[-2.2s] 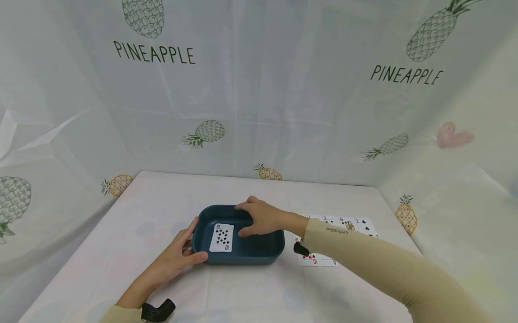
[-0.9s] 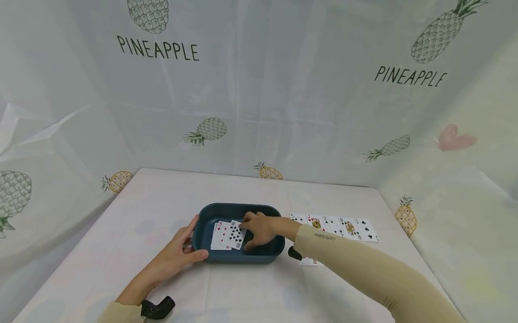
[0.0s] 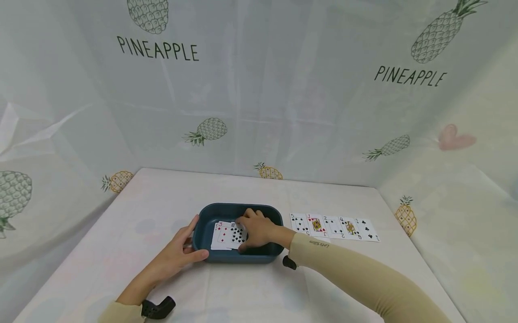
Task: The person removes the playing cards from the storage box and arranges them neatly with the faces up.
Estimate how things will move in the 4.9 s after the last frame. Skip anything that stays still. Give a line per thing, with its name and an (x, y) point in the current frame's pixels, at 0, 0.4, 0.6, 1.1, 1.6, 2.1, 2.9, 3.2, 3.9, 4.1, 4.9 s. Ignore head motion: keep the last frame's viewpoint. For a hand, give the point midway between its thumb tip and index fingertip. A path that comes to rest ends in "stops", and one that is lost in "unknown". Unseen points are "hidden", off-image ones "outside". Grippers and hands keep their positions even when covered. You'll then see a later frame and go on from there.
ten of spades playing card: (236, 234) (238, 236) (241, 235) (255, 227) (299, 226) (331, 238) (344, 250) stops
right hand: (236, 239) (238, 239) (239, 238) (256, 230) (301, 230) (335, 242) (347, 256) (347, 258) (346, 259) (346, 259) (308, 215)

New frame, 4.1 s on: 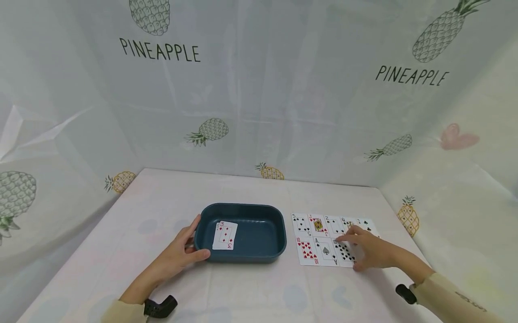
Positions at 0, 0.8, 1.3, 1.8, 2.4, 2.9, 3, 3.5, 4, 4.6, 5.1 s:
three of diamonds playing card: (226, 235) (226, 235) (226, 235) (226, 235) (226, 236) (228, 234) (229, 234) (230, 235) (237, 234) (247, 224) (286, 227)
right hand: (348, 259) (309, 215) (262, 211) (243, 221) (226, 233) (228, 237) (228, 237) (228, 240) (235, 239) (247, 227) (288, 231)

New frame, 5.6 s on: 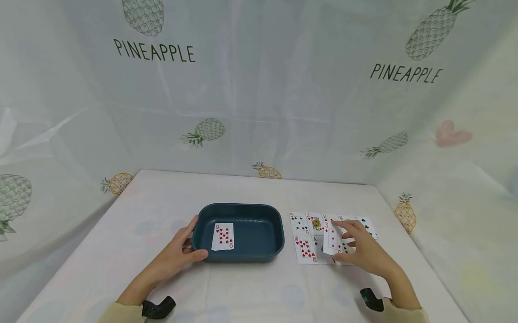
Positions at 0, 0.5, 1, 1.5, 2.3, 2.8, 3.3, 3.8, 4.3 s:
three of diamonds playing card: (332, 237) (361, 242) (363, 245) (362, 249) stops
right hand: (335, 242) (365, 249) (367, 251) (367, 256) (366, 256) (366, 256) (366, 258) (367, 257) (364, 246)

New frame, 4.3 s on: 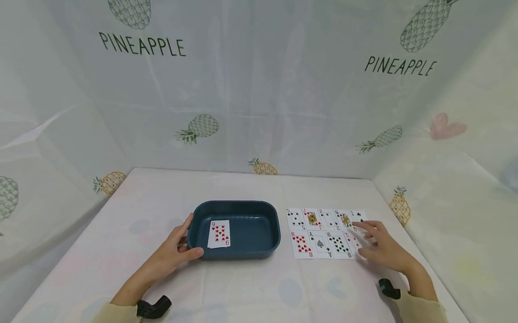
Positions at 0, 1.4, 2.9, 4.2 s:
nine of hearts playing card: (219, 233) (219, 233) (229, 234) (296, 211)
right hand: (360, 240) (226, 229) (227, 238) (297, 214)

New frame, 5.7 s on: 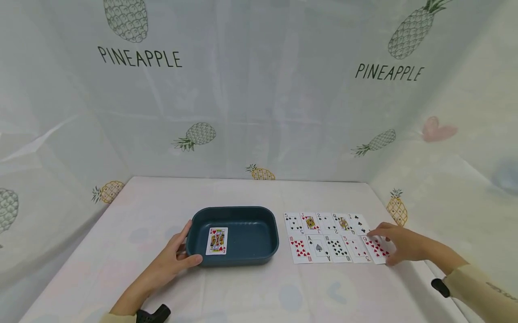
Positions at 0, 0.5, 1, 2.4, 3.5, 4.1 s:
right hand: (382, 255) (378, 256) (378, 255) (329, 227) (218, 234) (220, 246)

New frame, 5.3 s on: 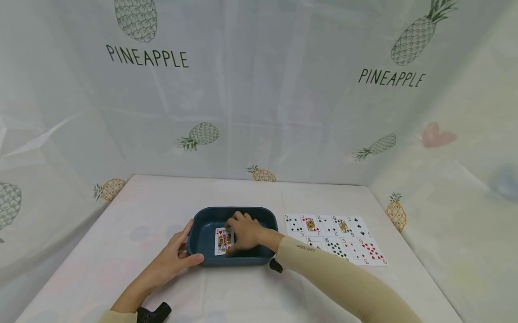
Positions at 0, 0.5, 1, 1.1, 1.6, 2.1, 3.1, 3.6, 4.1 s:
king of hearts playing card: (225, 241) (229, 238) (242, 233) (246, 230) (285, 216) (338, 221) (390, 245) (391, 249) (390, 251)
right hand: (224, 244) (227, 241) (241, 235) (246, 233) (287, 220) (342, 226) (397, 250) (395, 256) (393, 257)

